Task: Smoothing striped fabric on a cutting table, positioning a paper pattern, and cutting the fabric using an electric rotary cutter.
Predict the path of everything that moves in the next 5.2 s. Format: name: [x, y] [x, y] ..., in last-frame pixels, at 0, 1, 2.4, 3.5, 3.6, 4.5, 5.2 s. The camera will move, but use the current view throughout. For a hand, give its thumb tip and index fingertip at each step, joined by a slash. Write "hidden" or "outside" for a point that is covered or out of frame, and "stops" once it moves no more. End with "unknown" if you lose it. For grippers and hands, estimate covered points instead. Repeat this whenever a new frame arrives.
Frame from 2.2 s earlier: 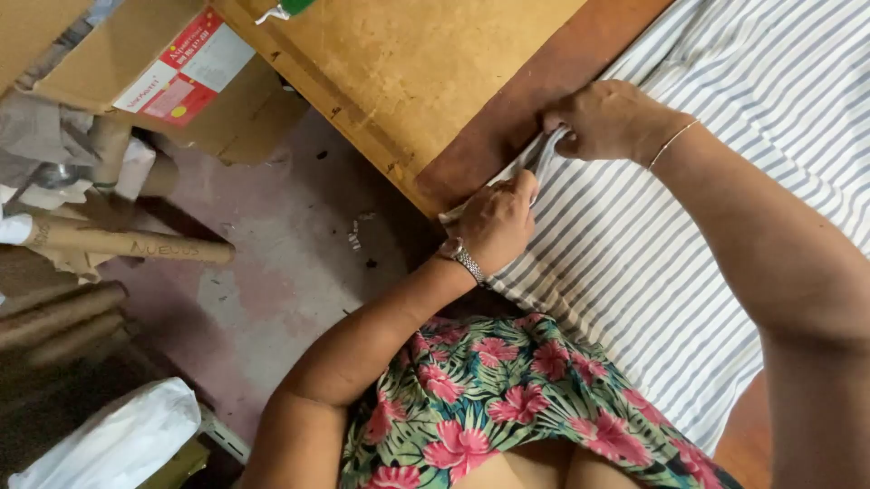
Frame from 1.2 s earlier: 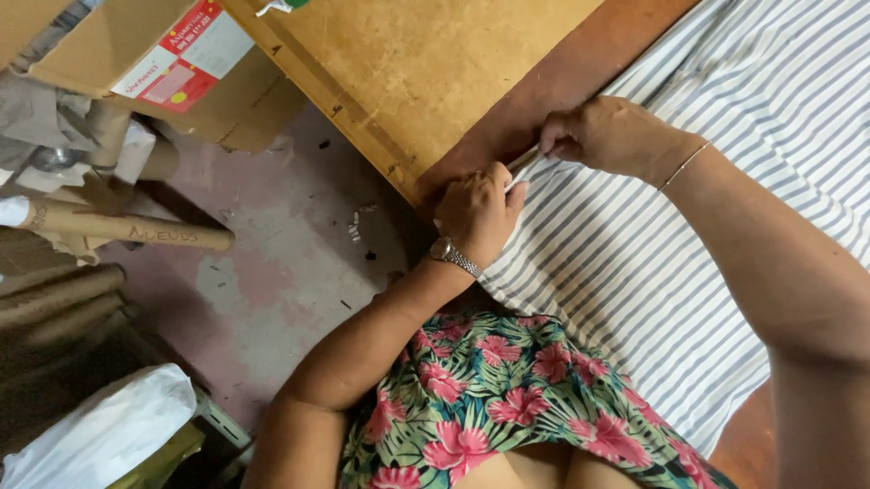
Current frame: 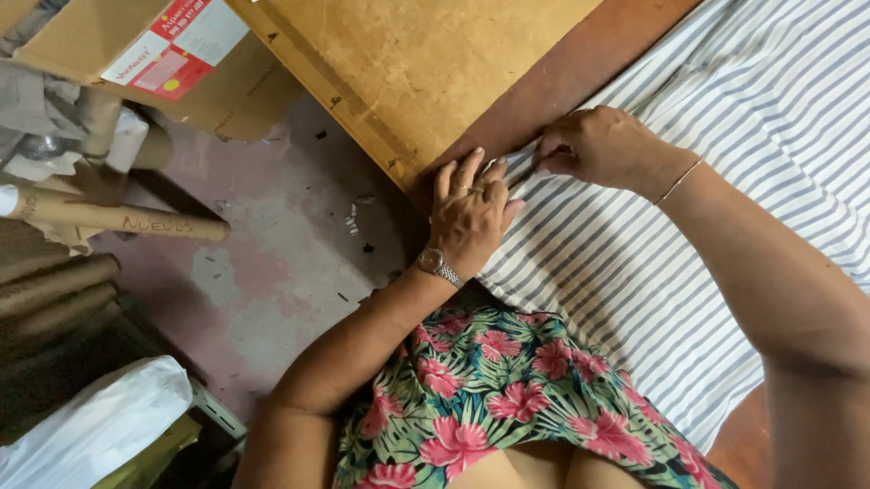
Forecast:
blue and white striped shirt: [707, 217] [712, 197] [698, 305] [681, 253] stops
left hand: [525, 196]/[499, 195] [481, 167]/[496, 157] [523, 191]/[553, 172] [491, 235]/[505, 199] [482, 237]/[495, 201] [450, 228]/[454, 209] [460, 236]/[485, 201]
right hand: [545, 173]/[545, 158] [540, 139]/[538, 126] [556, 412]/[621, 397] [478, 213]/[489, 184] [404, 119]/[402, 94] outside [511, 197]/[513, 202]

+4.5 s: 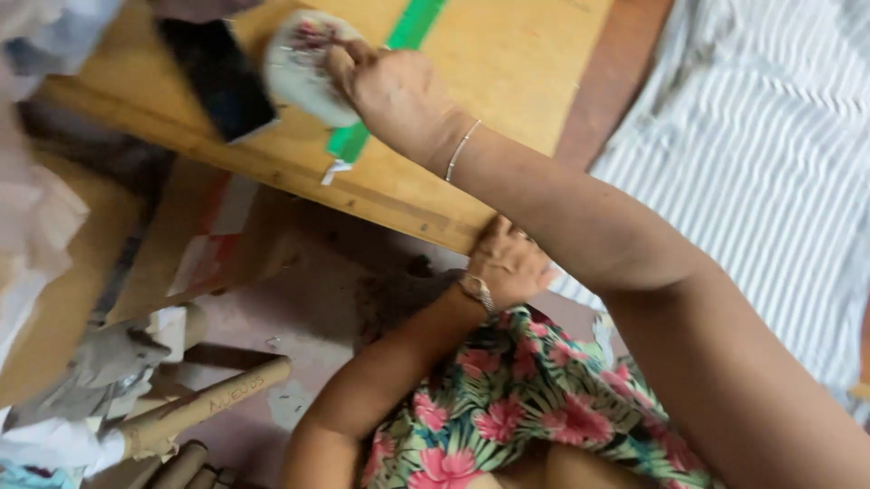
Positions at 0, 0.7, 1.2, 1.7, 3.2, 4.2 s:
blue and white striped shirt: [754, 149] [754, 149] [754, 149] [754, 149] [754, 149] [807, 198]
left hand: [555, 272]/[545, 253] [563, 273]/[569, 234] [563, 274]/[570, 236] [566, 274]/[570, 238] [569, 276]/[576, 237] [572, 242]/[568, 228]
right hand: [358, 73]/[349, 68] [601, 223]/[603, 225] [601, 232]/[600, 227] [591, 234]/[589, 226] [595, 212]/[597, 209] [587, 211]/[579, 209]

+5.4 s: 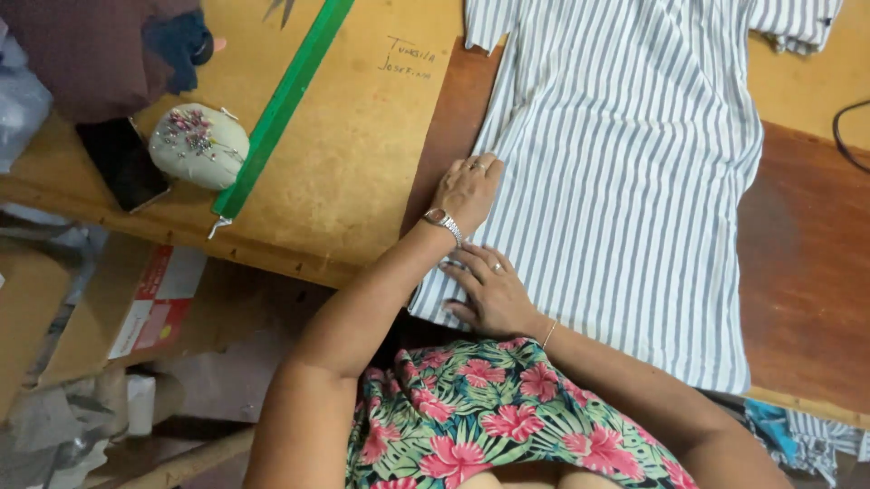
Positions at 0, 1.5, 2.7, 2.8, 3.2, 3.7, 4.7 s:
blue and white striped shirt: [625, 156] [565, 109] [557, 111] [556, 110] [552, 109] [544, 104] [542, 101]
left hand: [496, 181]/[497, 174] [459, 143]/[459, 155] [471, 149]/[463, 148] [473, 153]/[463, 148] [456, 158]/[458, 133] [473, 160]/[458, 150] [454, 144]/[457, 146]
right hand: [442, 308]/[443, 267] [501, 77]/[492, 86] [492, 98]/[497, 98] [485, 127]/[484, 114] [471, 119]/[476, 105] [481, 100]/[474, 104] [472, 95]/[476, 92]

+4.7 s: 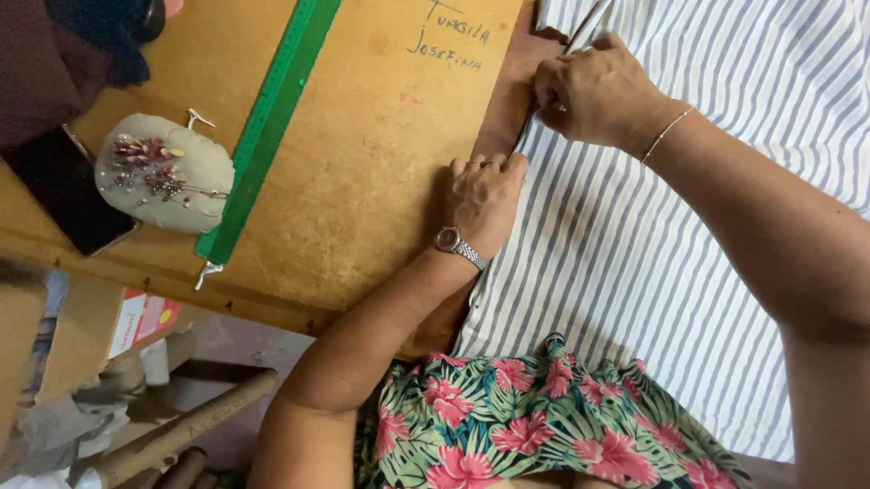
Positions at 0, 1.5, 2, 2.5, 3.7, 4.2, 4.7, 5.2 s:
blue and white striped shirt: [680, 190] [554, 220] [554, 220] [554, 220] [554, 220] [554, 220] [744, 192] [751, 193]
left hand: [512, 173]/[517, 179] [497, 167]/[494, 161] [464, 160]/[459, 144] [543, 183]/[545, 156] [528, 188]/[530, 157] [517, 188]/[525, 157] [512, 187]/[526, 156] [516, 172]/[526, 162]
right hand: [545, 107]/[551, 103] [390, 262]/[392, 238] [191, 209]/[182, 203] [131, 190]/[125, 192] [552, 147]/[560, 152] [552, 146]/[548, 152] [546, 145]/[542, 145] [538, 155]/[536, 151]

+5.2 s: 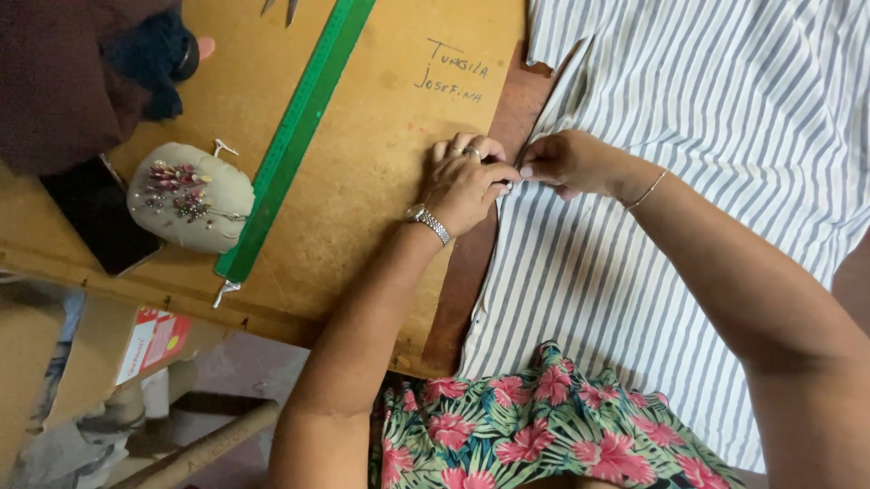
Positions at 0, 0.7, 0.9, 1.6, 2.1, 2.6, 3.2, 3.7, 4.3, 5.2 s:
blue and white striped shirt: [680, 177] [742, 119] [736, 111] [726, 94] [730, 90] [721, 87] [712, 103] [715, 107] [710, 109] [701, 123]
left hand: [504, 188]/[513, 179] [558, 100]/[583, 93] [569, 54]/[574, 37] [562, 29]/[572, 22] [565, 39]/[565, 40] [601, 66]/[580, 61] [563, 71]/[556, 65] [554, 134]/[551, 109] [558, 116]/[561, 39] [527, 183]/[502, 172]
right hand: [524, 172]/[523, 169] [610, 56]/[617, 34] [600, 37]/[610, 34] outside/[634, 13] [617, 1]/[624, 13] outside/[624, 5] [580, 66]/[582, 46] [584, 64]/[585, 29] [579, 87]/[582, 55] [553, 76]/[570, 20]

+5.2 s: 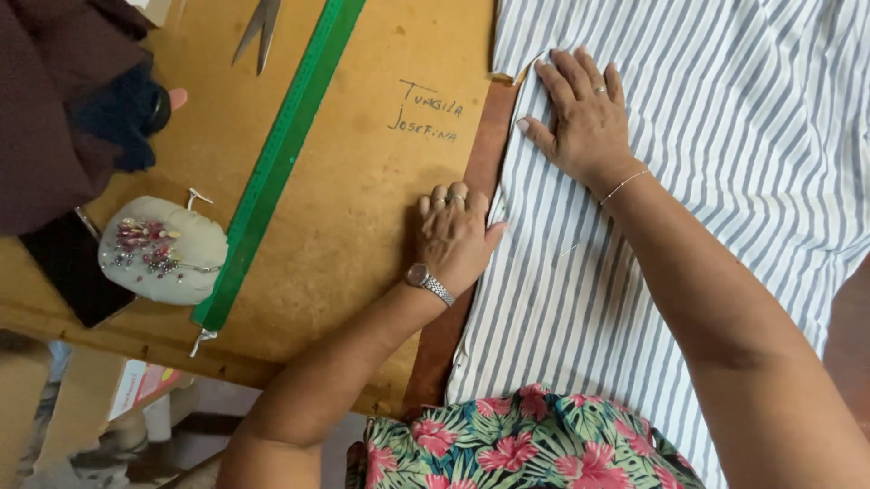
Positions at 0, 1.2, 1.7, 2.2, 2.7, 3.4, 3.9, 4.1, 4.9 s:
blue and white striped shirt: [673, 177] [677, 175] [679, 162] [679, 162] [679, 162] [679, 162] [679, 162] [679, 162] [555, 232]
thin silver sewing pin: [571, 247] [571, 247] [583, 246] [579, 237] [558, 115] [529, 125] [524, 131] [527, 127] hidden
left hand: [506, 224]/[480, 214] [505, 209]/[515, 176] [514, 142]/[545, 81] [520, 146]/[543, 59] [522, 147]/[527, 87] [522, 148]/[529, 91] [520, 147]/[531, 93] [519, 147]/[527, 90] [466, 284]/[450, 231]
right hand: [524, 121]/[540, 62] [531, 108]/[535, 85] [590, 256]/[588, 252] [584, 244]/[589, 246] [558, 123]/[566, 125] [538, 124]/[548, 131] [537, 123]/[540, 130] [535, 116]/[536, 124] [642, 261]/[654, 219]

